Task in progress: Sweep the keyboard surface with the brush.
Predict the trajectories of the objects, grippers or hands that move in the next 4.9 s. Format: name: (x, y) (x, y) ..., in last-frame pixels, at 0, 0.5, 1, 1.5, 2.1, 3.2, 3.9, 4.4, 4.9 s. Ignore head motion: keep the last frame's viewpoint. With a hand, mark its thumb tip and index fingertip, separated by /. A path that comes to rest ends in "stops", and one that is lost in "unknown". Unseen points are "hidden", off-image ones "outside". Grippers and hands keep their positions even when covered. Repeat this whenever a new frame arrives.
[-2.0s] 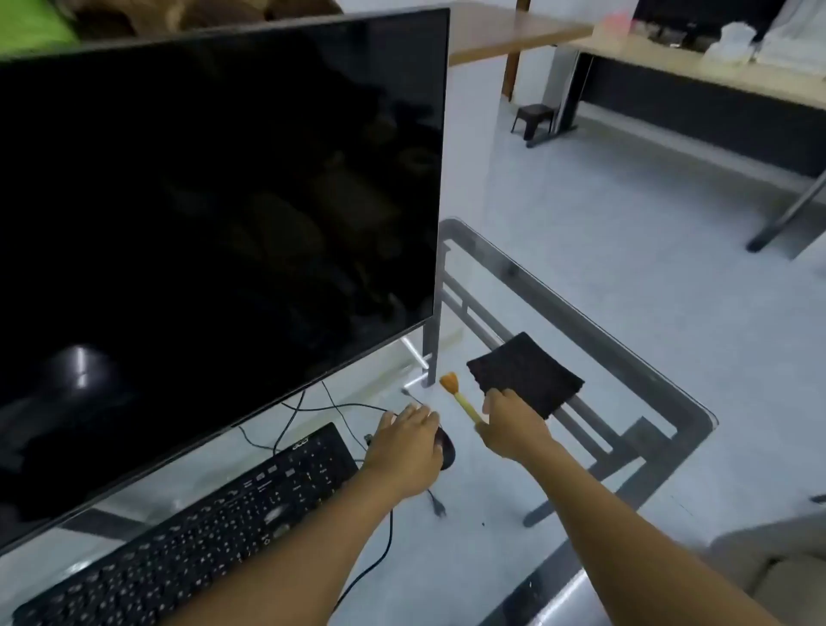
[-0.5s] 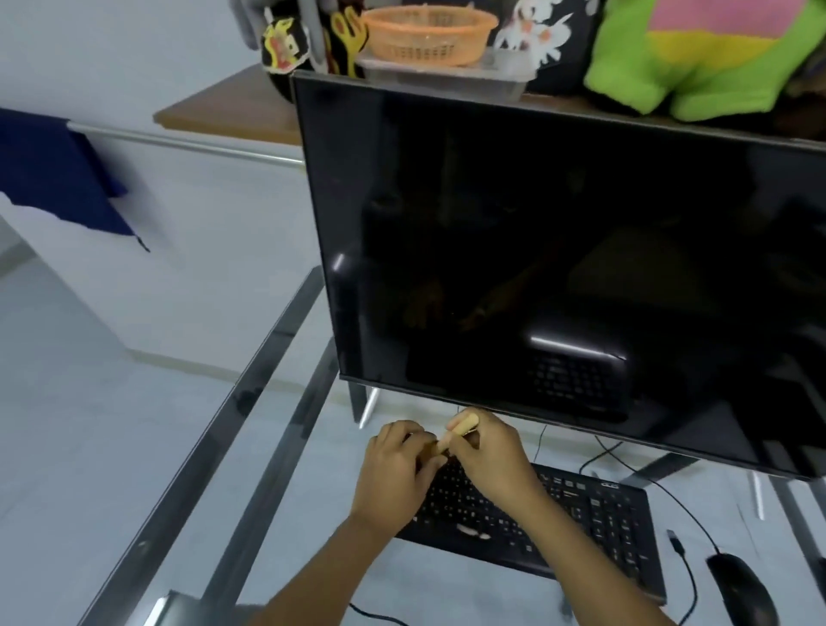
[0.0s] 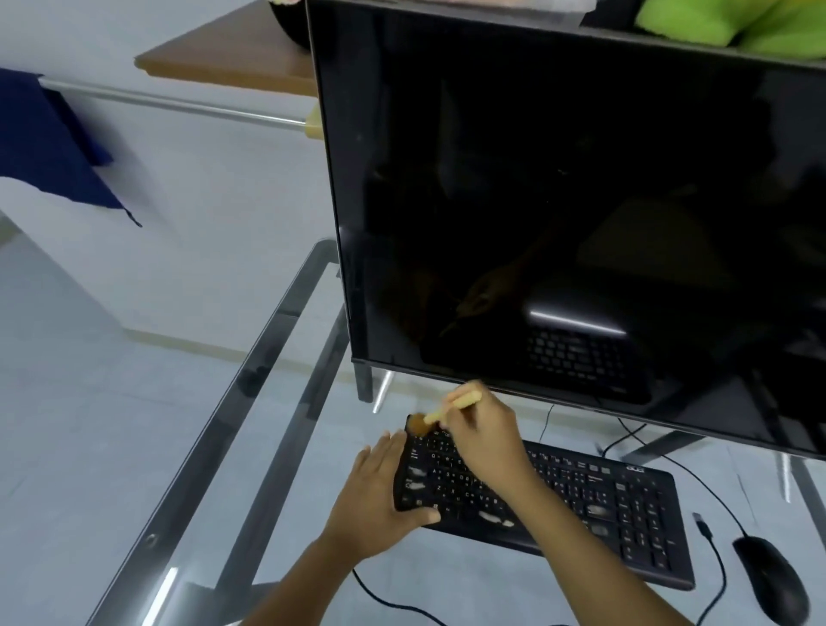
small brush with yellow handle: (443, 412) (450, 426) (443, 424) (452, 431) (489, 432) (513, 430) (565, 430) (574, 445) (595, 464)
left hand: (444, 507)/(408, 424) (442, 510)/(408, 425) (440, 511)/(407, 427) (443, 523)/(408, 429) (443, 521)/(409, 430) (466, 523)/(410, 425) (507, 522)/(481, 440) (512, 549)/(484, 455) (517, 556)/(483, 456)
right hand: (451, 409)/(445, 410) (464, 417)/(460, 417) (447, 414)/(446, 413) (463, 427)/(459, 421) (496, 426)/(489, 425) (520, 426)/(515, 426) (562, 425)/(560, 429) (571, 442)/(567, 445) (598, 458)/(593, 459)

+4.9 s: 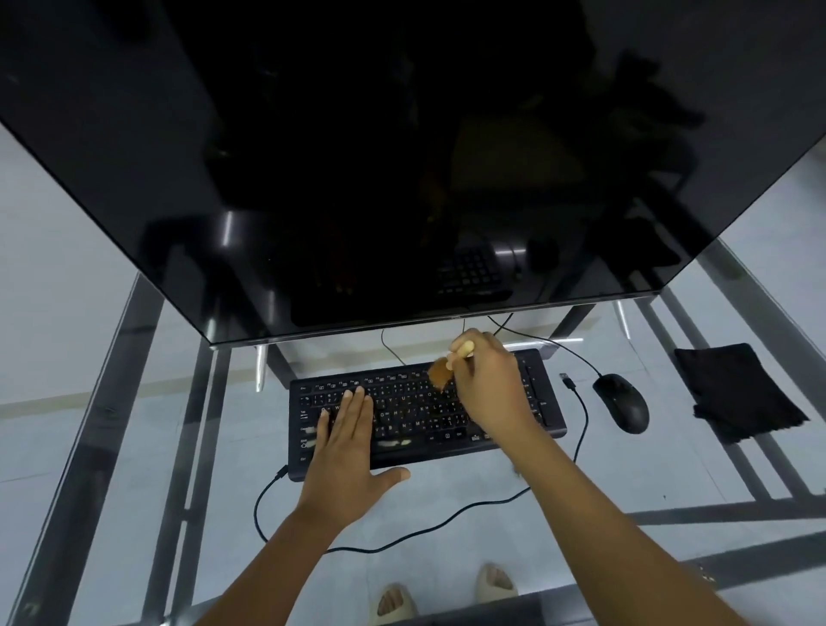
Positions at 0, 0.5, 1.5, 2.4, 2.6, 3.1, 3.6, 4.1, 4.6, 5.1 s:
small brush with yellow handle: (453, 360) (473, 372) (494, 342) (549, 369) (553, 363) (571, 378) (556, 348) (523, 341) (468, 350) (453, 358)
left hand: (411, 465)/(366, 391) (419, 458)/(375, 384) (453, 426)/(421, 367) (482, 439)/(446, 367) (483, 443)/(446, 371) (483, 444)/(448, 373) (482, 441)/(447, 374) (478, 439)/(446, 372) (423, 429)/(384, 367) (410, 445)/(371, 381)
right hand: (455, 354)/(450, 356) (476, 363)/(471, 368) (498, 335)/(497, 340) (562, 349)/(559, 355) (567, 348)/(566, 352) (582, 359)/(582, 369) (568, 334)/(567, 341) (533, 327)/(533, 333) (477, 334)/(477, 340) (454, 345)/(456, 352)

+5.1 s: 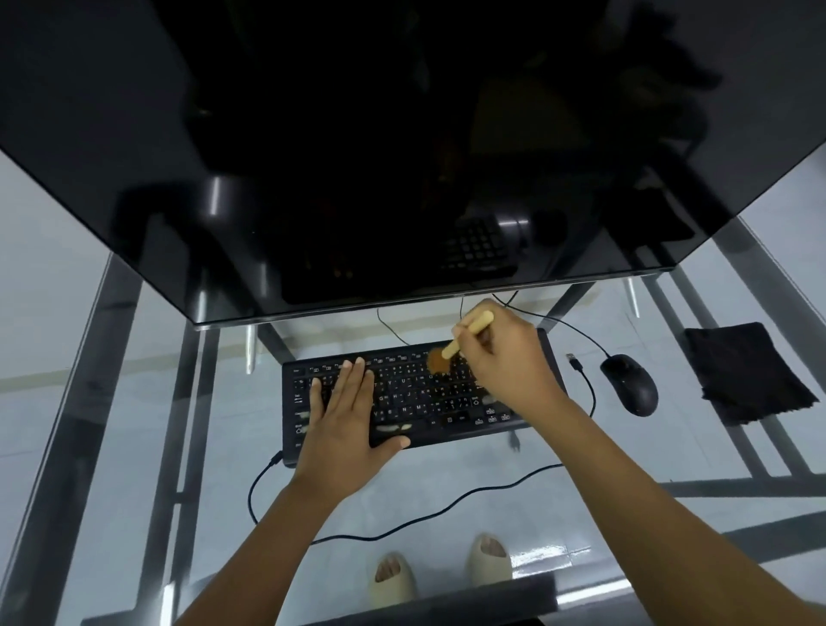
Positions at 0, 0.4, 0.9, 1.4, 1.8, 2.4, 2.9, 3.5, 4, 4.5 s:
small brush with yellow handle: (458, 342) (464, 379) (409, 370) (364, 372) (362, 379) (361, 337) (307, 346) (289, 362) (311, 357) (340, 370)
left hand: (410, 432)/(368, 364) (409, 433)/(366, 368) (365, 443)/(313, 384) (339, 457)/(281, 397) (333, 457)/(283, 402) (333, 451)/(282, 398) (333, 449)/(280, 398) (332, 450)/(272, 400) stops
right hand: (459, 328)/(461, 335) (461, 356)/(466, 363) (405, 348)/(409, 354) (360, 354)/(365, 359) (360, 353)/(366, 360) (355, 328)/(358, 333) (306, 337)/(308, 338) (293, 351)/(292, 352) (320, 340)/(316, 342) (341, 355)/(341, 359)

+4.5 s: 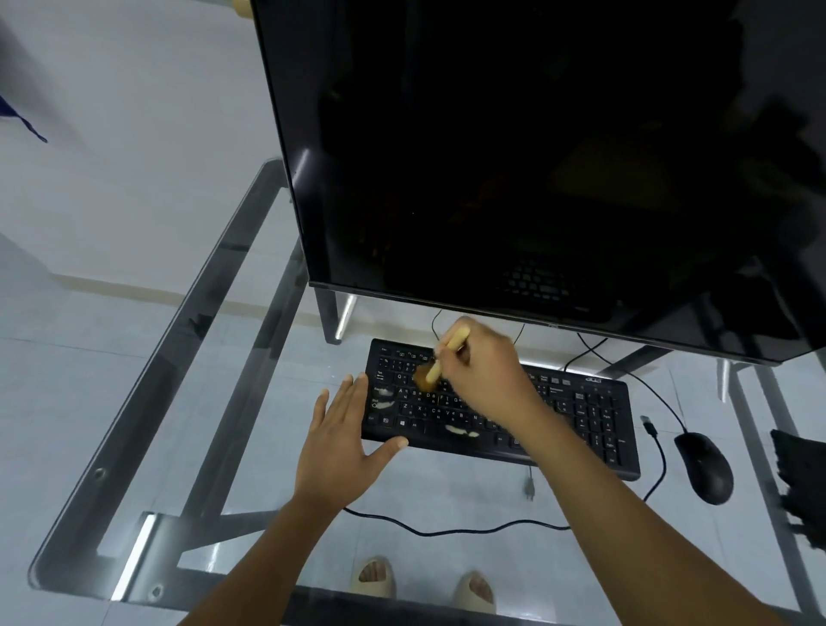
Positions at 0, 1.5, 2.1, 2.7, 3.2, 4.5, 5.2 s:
small brush with yellow handle: (441, 360) (537, 360) (533, 398) (568, 389) (584, 381) (679, 409) (648, 411)
left hand: (405, 435)/(363, 374) (470, 446)/(442, 382) (484, 445)/(452, 375) (506, 444)/(473, 371) (537, 440)/(503, 368) (572, 453)/(541, 372) (574, 460)/(542, 371)
right hand: (446, 347)/(445, 351) (543, 348)/(543, 355) (538, 382)/(539, 387) (578, 370)/(577, 376) (603, 364)/(596, 369) (693, 392)/(693, 402) (672, 391)/(668, 399)

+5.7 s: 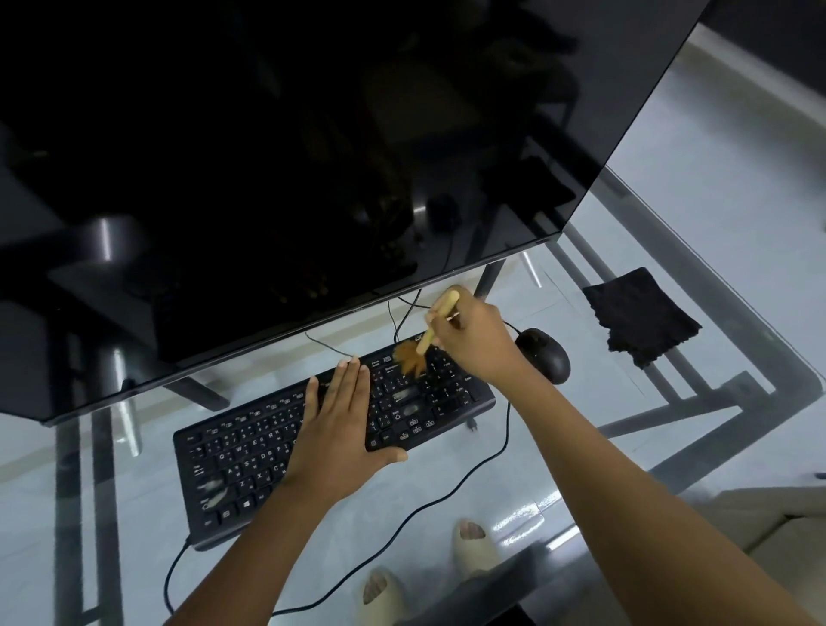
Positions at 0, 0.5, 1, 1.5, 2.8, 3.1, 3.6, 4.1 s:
small brush with yellow handle: (430, 332) (365, 390) (347, 406) (309, 380) (242, 461) (234, 407) (189, 423) (260, 403)
left hand: (411, 445)/(360, 359) (382, 457)/(336, 383) (341, 467)/(280, 403) (313, 486)/(271, 440) (260, 525)/(172, 469) (244, 516)/(171, 471) stops
right hand: (437, 307)/(440, 314) (368, 360)/(368, 365) (345, 379)/(346, 385) (309, 361)/(312, 363) (229, 435)/(241, 438) (221, 390)/(233, 392) (183, 407)/(185, 410) (250, 385)/(258, 389)

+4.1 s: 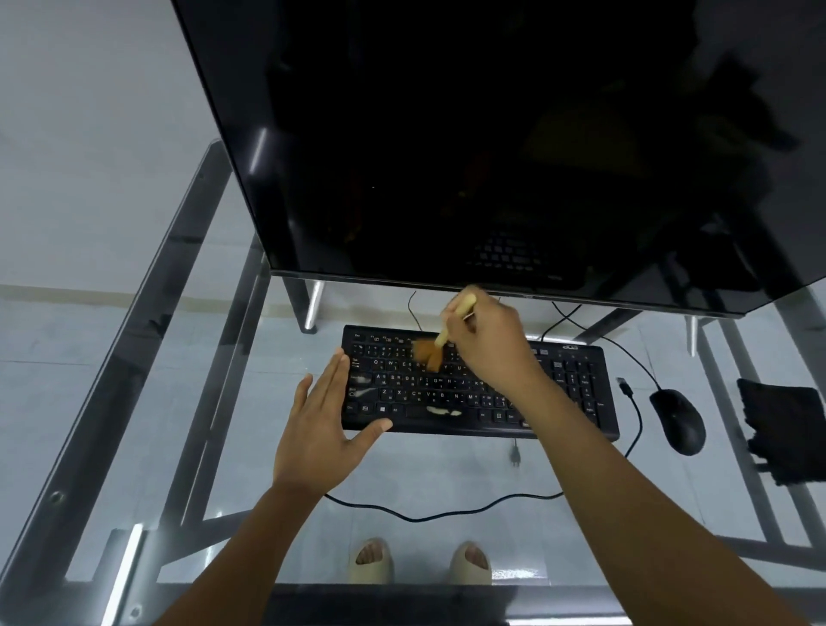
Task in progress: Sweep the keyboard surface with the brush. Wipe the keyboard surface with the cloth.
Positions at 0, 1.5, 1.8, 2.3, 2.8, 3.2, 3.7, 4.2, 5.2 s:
small brush with yellow handle: (447, 332) (546, 338) (538, 364) (592, 329) (623, 352) (644, 366) (626, 388) (774, 403) (744, 433)
black cleaning cloth: (786, 430) (786, 430) (786, 430) (786, 430) (786, 430) (786, 430) (786, 430) (786, 430) (750, 436)
left hand: (387, 417)/(342, 352) (497, 420)/(453, 341) (503, 425)/(455, 341) (532, 420)/(489, 337) (555, 427)/(512, 342) (561, 429)/(513, 344) (554, 428)/(512, 343) (699, 416)/(668, 344) (796, 413)/(784, 401)
right hand: (447, 313)/(449, 319) (553, 332)/(549, 333) (550, 345)/(549, 350) (602, 315)/(598, 323) (634, 332)/(634, 342) (654, 344)/(655, 359) (637, 370)/(638, 380) (795, 419)/(788, 414) (819, 423)/(822, 425)

